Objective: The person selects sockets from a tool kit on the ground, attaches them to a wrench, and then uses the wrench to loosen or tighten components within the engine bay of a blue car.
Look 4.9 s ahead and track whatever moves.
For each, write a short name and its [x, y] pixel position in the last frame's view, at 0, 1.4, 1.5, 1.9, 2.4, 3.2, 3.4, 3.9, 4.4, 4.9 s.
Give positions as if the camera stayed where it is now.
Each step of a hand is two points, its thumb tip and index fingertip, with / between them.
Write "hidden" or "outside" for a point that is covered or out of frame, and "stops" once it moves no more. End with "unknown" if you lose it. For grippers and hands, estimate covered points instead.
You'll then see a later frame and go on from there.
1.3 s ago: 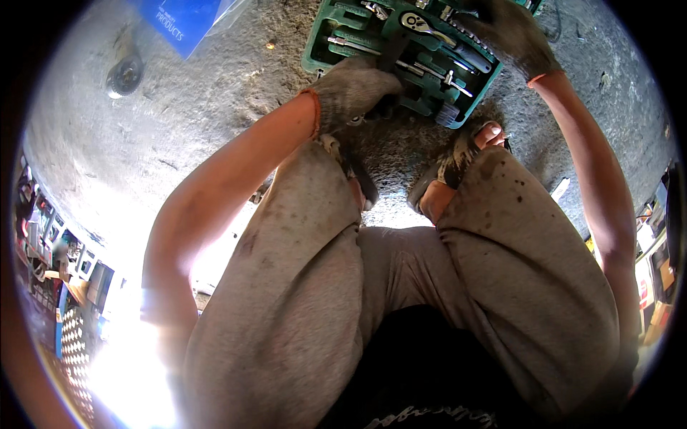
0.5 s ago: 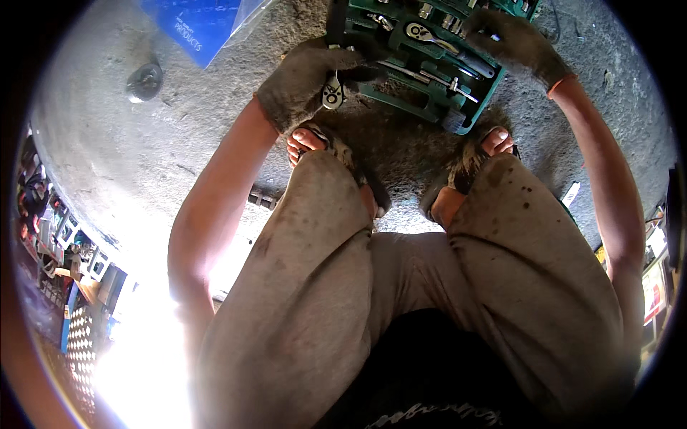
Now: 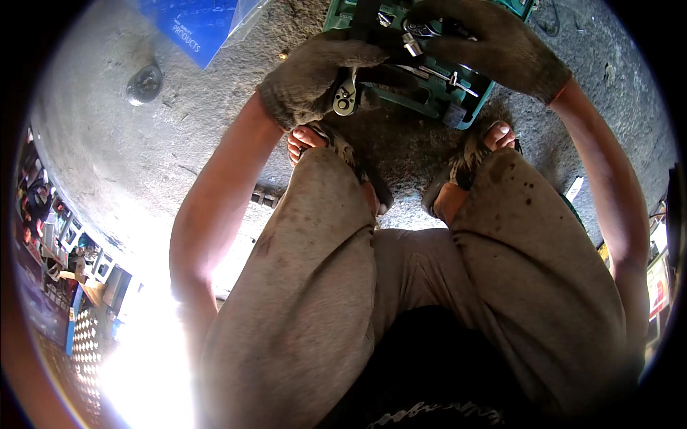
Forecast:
large ratchet wrench with black handle: [356, 48] [356, 55] [359, 58] [362, 64] [348, 50] [325, 56] [292, 48] [292, 37] hidden hidden
left hand: [373, 52]/[391, 49] [387, 41]/[400, 45] [390, 50]/[402, 52] [390, 52]/[402, 60] [365, 35]/[380, 40] [363, 27]/[380, 35] [308, 29]/[325, 35] [316, 27]/[327, 29] [379, 46]/[376, 40] [412, 103]/[422, 80]
right hand: [434, 47]/[428, 22] [419, 38]/[411, 27] [414, 53]/[408, 39] [435, 16]/[435, 7] [430, 8]/outside outside [466, 20]/[472, 19] [456, 73]/[460, 67] [460, 65]/[457, 60] [461, 59]/[465, 51]

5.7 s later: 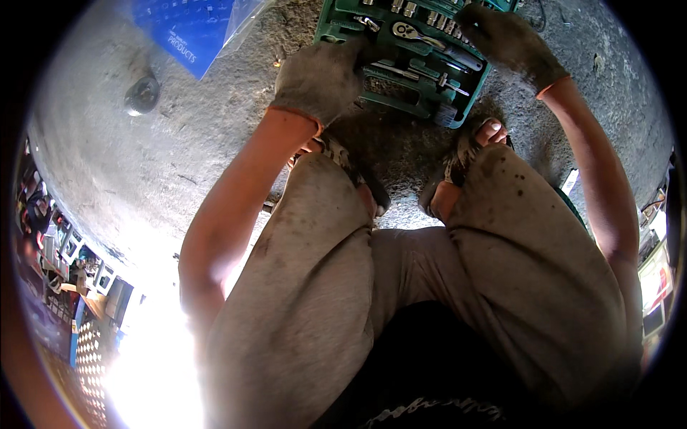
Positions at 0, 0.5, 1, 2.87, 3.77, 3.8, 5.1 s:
large ratchet wrench with black handle: hidden hidden hidden [328, 15] [380, 130] [378, 133] hidden
left hand: [363, 66]/[379, 44] [371, 61]/[373, 31] [369, 67]/[373, 34] [381, 41]/[383, 19] [435, 168]/[444, 140] [435, 171]/[442, 145] [399, 151]/[413, 121]
right hand: [468, 28]/[470, 23] [464, 30]/[462, 16] outside [417, 45]/[407, 40] [442, 123]/[433, 117] [444, 127]/[436, 122] [432, 4]/[438, 2]

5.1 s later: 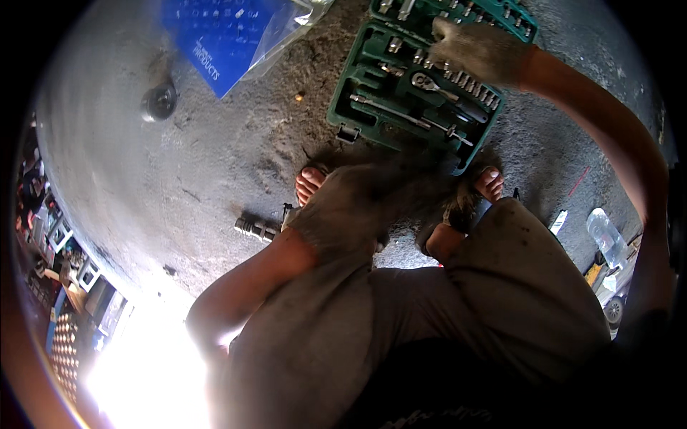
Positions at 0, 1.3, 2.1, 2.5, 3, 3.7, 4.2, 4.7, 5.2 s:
large ratchet wrench with black handle: hidden [340, 117] [409, 155] [408, 152] [349, 87] [337, 68] [340, 61] [342, 62] [322, 57]
left hand: [407, 202]/[420, 174] [392, 154]/[406, 142] [433, 228]/[443, 193] [430, 227]/[444, 203] [379, 102]/[375, 116] [372, 85]/[351, 91] [377, 74]/[355, 88] [376, 82]/[348, 90] [350, 80]/[334, 70]
right hand: [444, 58]/[450, 56] [444, 53]/[453, 52] [443, 208]/[432, 196] [451, 197]/[436, 181] [427, 111]/[427, 101] [376, 75]/[374, 61] [392, 122]/[386, 82] [401, 107]/[387, 78] [388, 122]/[379, 96]

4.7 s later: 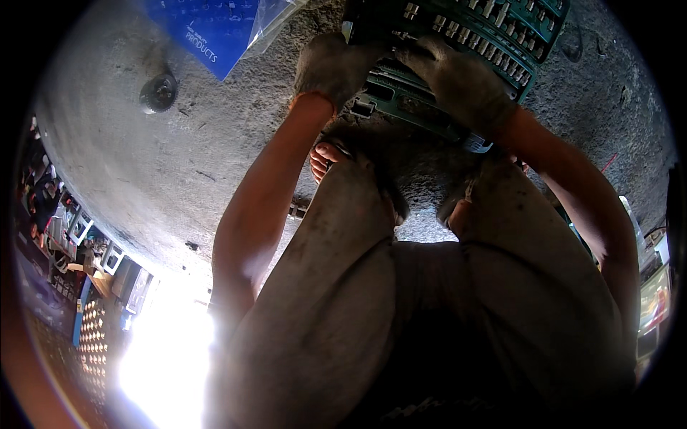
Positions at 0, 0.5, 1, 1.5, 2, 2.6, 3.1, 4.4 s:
large ratchet wrench with black handle: [347, 32] [324, 27] [321, 59] [331, 55] [341, 52] [345, 56] [358, 57] [365, 90]
chrome extension bar with socket: hidden hidden [338, 123] hidden hidden [385, 69] [409, 68] [392, 129]
left hand: [387, 52]/[357, 61] [358, 51]/[340, 40] [346, 61]/[360, 69] [377, 97]/[393, 76] [369, 54]/[376, 42] [379, 70]/[388, 46] [398, 68]/[401, 79] [397, 102]/[396, 95]
right hand: [417, 80]/[399, 48] [403, 95]/[391, 67] [444, 81]/[437, 57] [422, 99]/[402, 62] [455, 78]/[440, 38] [427, 113]/[421, 88] [430, 64]/[420, 49] [408, 116]/[401, 101]

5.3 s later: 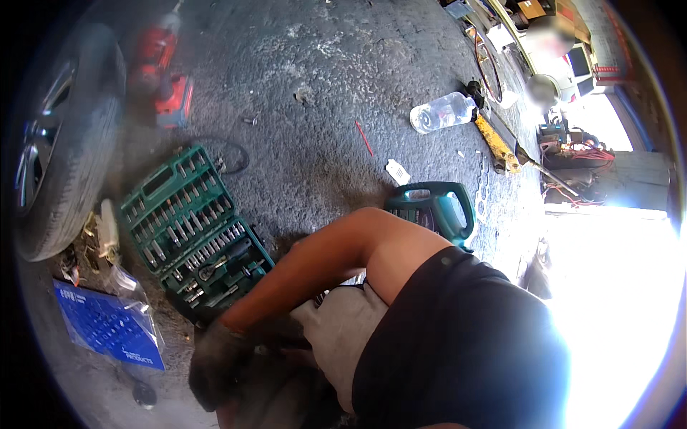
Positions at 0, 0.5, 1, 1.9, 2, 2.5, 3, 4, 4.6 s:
left hand: [212, 308]/[219, 298] [258, 332]/[267, 323] unknown
right hand: [223, 401]/[217, 404] [259, 424]/[239, 423] unknown

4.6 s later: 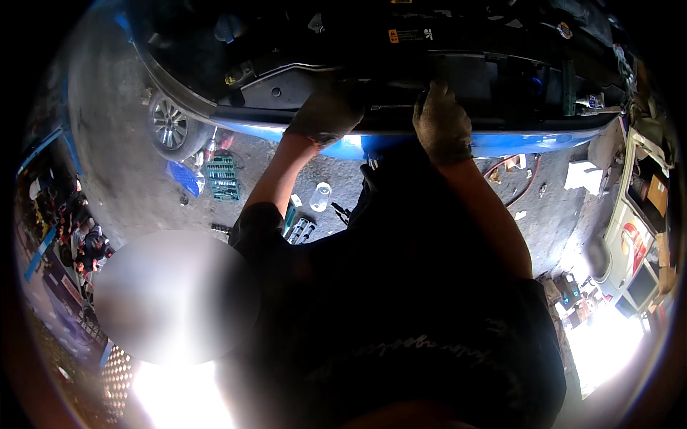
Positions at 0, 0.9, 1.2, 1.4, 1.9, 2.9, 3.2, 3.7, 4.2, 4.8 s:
large ratchet wrench with black handle: hidden hidden [353, 123] [356, 140] [328, 244] [233, 315] [220, 307] [191, 302] [191, 220] hidden
dark-handled screwdriver: hidden hidden [391, 77] [398, 94] [314, 214] [224, 308] [206, 305] [210, 246] [217, 205] hidden
left hand: [368, 101]/[371, 90] [409, 122]/[396, 108] [365, 113]/[368, 104] [357, 121]/[355, 120] [339, 232]/[342, 224] [224, 317]/[220, 309] [216, 307]/[216, 304] [185, 295]/[186, 291] [193, 220]/[193, 218] [220, 199]/[221, 196]
right hand: [422, 100]/[437, 83] [415, 103]/[427, 74] [412, 93]/[413, 92] [412, 120]/[408, 130] [371, 232]/[346, 227] [221, 305]/[227, 304] [202, 305]/[206, 297] [164, 252]/[167, 249] [217, 211]/[222, 207] [230, 197]/[230, 194]

